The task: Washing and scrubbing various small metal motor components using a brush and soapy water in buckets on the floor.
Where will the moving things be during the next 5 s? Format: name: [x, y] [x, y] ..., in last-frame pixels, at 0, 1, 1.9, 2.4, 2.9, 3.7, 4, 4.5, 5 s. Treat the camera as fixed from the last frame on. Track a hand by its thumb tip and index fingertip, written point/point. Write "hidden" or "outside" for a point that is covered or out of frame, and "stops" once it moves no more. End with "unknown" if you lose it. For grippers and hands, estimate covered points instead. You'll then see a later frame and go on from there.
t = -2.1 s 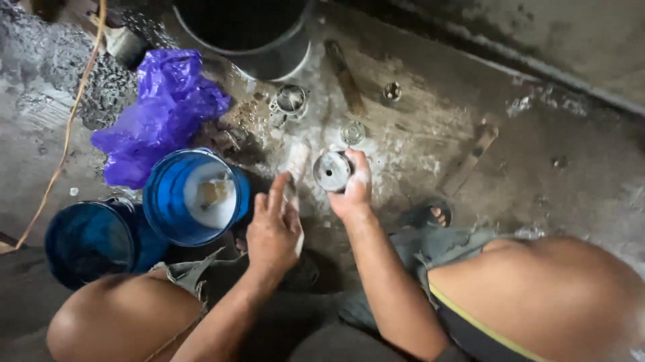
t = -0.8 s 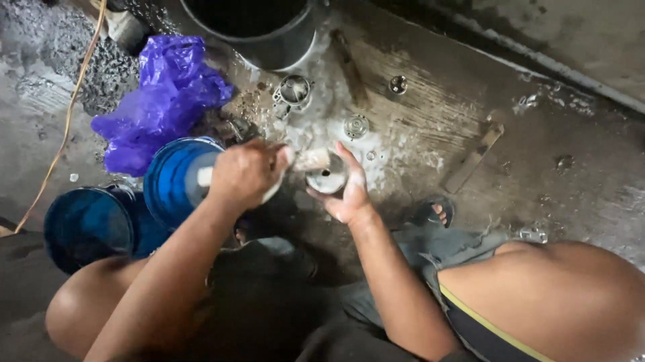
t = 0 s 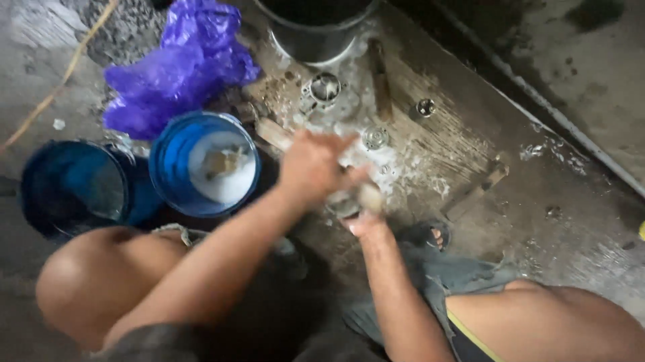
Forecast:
cylindrical black and silver motor housing: [349, 200] [364, 189] [349, 187] [370, 192] [366, 181] [380, 182] [380, 182] [354, 185] [364, 186]
wooden-handled scrub brush: [317, 166] [326, 177] [293, 147] [330, 192] [288, 147] [332, 184] [334, 182] [289, 138] [332, 183]
left hand: [363, 165]/[347, 132] [374, 176]/[362, 136] [347, 148]/[332, 123] [375, 188]/[369, 145] [347, 149]/[333, 98] [377, 181]/[376, 139] [372, 180]/[368, 141] [359, 168]/[347, 145] [372, 180]/[355, 180]
right hand: [356, 152]/[338, 151] [370, 160]/[355, 158] [374, 168]/[362, 168] [376, 158]/[362, 159] [386, 164]/[369, 160] [396, 181]/[382, 167] [393, 167]/[379, 165] [373, 160]/[358, 160] [366, 160]/[351, 157]

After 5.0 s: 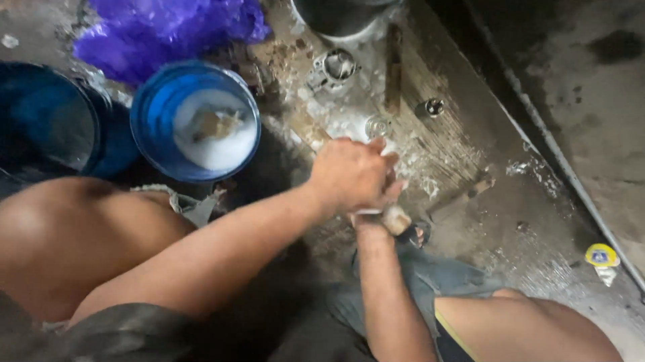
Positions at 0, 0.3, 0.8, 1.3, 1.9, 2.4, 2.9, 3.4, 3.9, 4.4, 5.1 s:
cylindrical black and silver motor housing: [375, 180] [381, 182] [369, 179] [382, 187] [370, 179] [378, 182] [376, 156] [365, 160] [350, 160] [372, 168] hidden
wooden-handled scrub brush: [351, 173] [344, 172] [316, 132] [336, 142] [347, 129] [361, 182] [351, 158] [388, 184] stops
yellow sponge: [216, 125] [216, 125] [216, 125] [216, 125] [216, 125] [216, 125] [216, 125] [215, 123] [214, 103] [377, 159] [374, 159]
left hand: [394, 177]/[372, 173] [392, 167]/[369, 150] [379, 142]/[361, 122] [385, 143]/[389, 112] [373, 145]/[365, 116] [392, 182]/[386, 154] [317, 144]/[313, 141] [224, 131]/[212, 131] [215, 105]/[196, 96] [357, 187]/[360, 144] [361, 183]/[376, 162]
right hand: [383, 154]/[368, 148] [390, 158]/[374, 149] [399, 169]/[379, 157] [407, 172]/[385, 161] [388, 162]/[375, 159] [398, 152]/[378, 152] [415, 137]/[390, 128] [401, 141]/[371, 129] [380, 140]/[357, 139] [372, 142]/[353, 141] [377, 141]/[359, 141]

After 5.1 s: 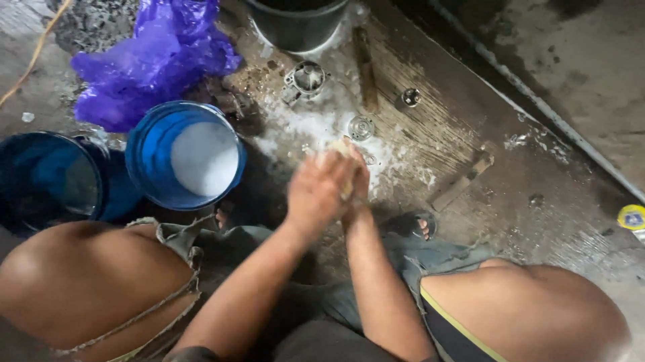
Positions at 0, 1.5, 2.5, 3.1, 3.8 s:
cylindrical black and silver motor housing: hidden [350, 165] [350, 162] [355, 167] [326, 153]
yellow sponge: [341, 161] [285, 130] [320, 148] [337, 160] [296, 135]
left hand: [339, 186]/[349, 164] [298, 145]/[285, 120] [329, 154]/[323, 140] [339, 168]/[338, 151] [307, 136]/[300, 125]
right hand: [349, 143]/[332, 147] [371, 144]/[345, 136] [403, 147]/[354, 136] [400, 151]/[371, 138] [296, 180]/[337, 132]

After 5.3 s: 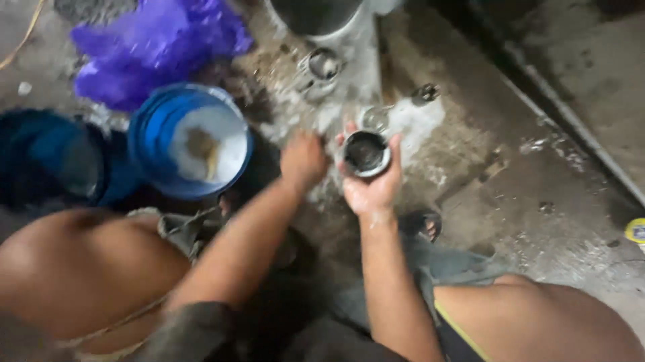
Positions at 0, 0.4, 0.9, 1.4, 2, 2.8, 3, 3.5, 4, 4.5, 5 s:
cylindrical black and silver motor housing: [366, 154] [369, 160] [359, 157] [366, 157] [375, 150] [392, 162] [379, 170] [379, 159] [380, 164] [384, 158] [390, 161]
wooden-handled scrub brush: [322, 176] outside [53, 188] [16, 184] [72, 143] [400, 250] [338, 231] [334, 212] [340, 213] [344, 205] [344, 204]
left hand: [325, 156]/[314, 147] outside [79, 187]/[69, 196] [28, 215]/[40, 194] [69, 149]/[93, 141] [362, 216]/[370, 193] [344, 210]/[363, 182] [355, 194]/[362, 179] [363, 192]/[365, 179] [360, 185]/[363, 178] [371, 180]/[369, 189]
right hand: [397, 142]/[364, 132] [396, 143]/[368, 140] [383, 140]/[351, 135] [394, 139]/[360, 132] [406, 138]/[387, 127] [413, 144]/[398, 144] [394, 150]/[388, 153] [387, 148]/[379, 148] [393, 148]/[378, 147] [399, 148]/[383, 142] [407, 158]/[399, 128]

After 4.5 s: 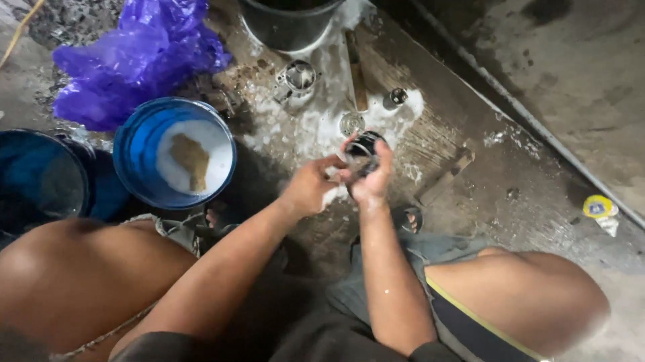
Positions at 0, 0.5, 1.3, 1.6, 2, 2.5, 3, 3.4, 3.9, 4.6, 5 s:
wooden-handled scrub brush: [333, 178] [331, 180] [306, 179] [299, 173] [319, 182] [306, 177] [303, 182] [298, 174] [306, 183] [315, 176] [314, 168]
left hand: [344, 176]/[346, 169] [354, 169]/[353, 177] [343, 171]/[340, 157] [339, 175]/[336, 158] [345, 174]/[346, 166] [346, 173]/[337, 162] [338, 171]/[339, 161] [342, 173]/[334, 165] [344, 174]/[343, 158] [344, 178]/[346, 164] [339, 176]/[345, 157]
right hand: [376, 141]/[361, 137] [384, 147]/[374, 123] [368, 138]/[363, 129] [369, 140]/[356, 133] [381, 142]/[370, 124] [381, 144]/[372, 129] [369, 141]/[363, 133] [374, 140]/[364, 126] [374, 142]/[362, 129] [395, 136]/[384, 138] [396, 134]/[383, 135]

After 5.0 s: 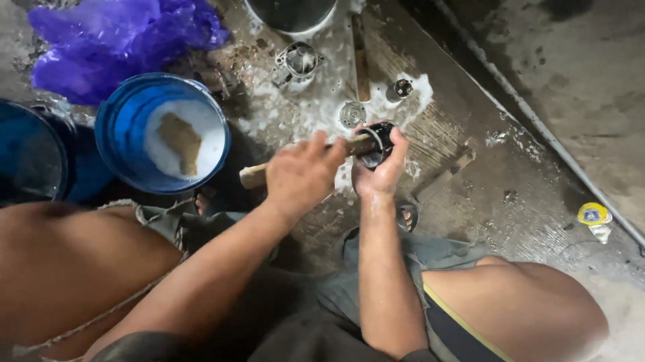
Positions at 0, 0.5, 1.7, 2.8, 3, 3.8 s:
cylindrical black and silver motor housing: [375, 145] [358, 128] [365, 134] [361, 143] [367, 139] [402, 22]
wooden-handled scrub brush: [307, 161] [319, 163] [304, 167] [301, 161] [324, 173] [327, 111]
left hand: [334, 170]/[341, 150] [342, 160]/[337, 154] [341, 166]/[341, 148] [343, 164]/[343, 154] [351, 170]/[346, 155] outside
right hand: [397, 127]/[383, 127] [376, 128]/[363, 119] [385, 136]/[374, 120] [380, 133]/[370, 123] [385, 127]/[368, 123] [420, 3]/[412, 8]

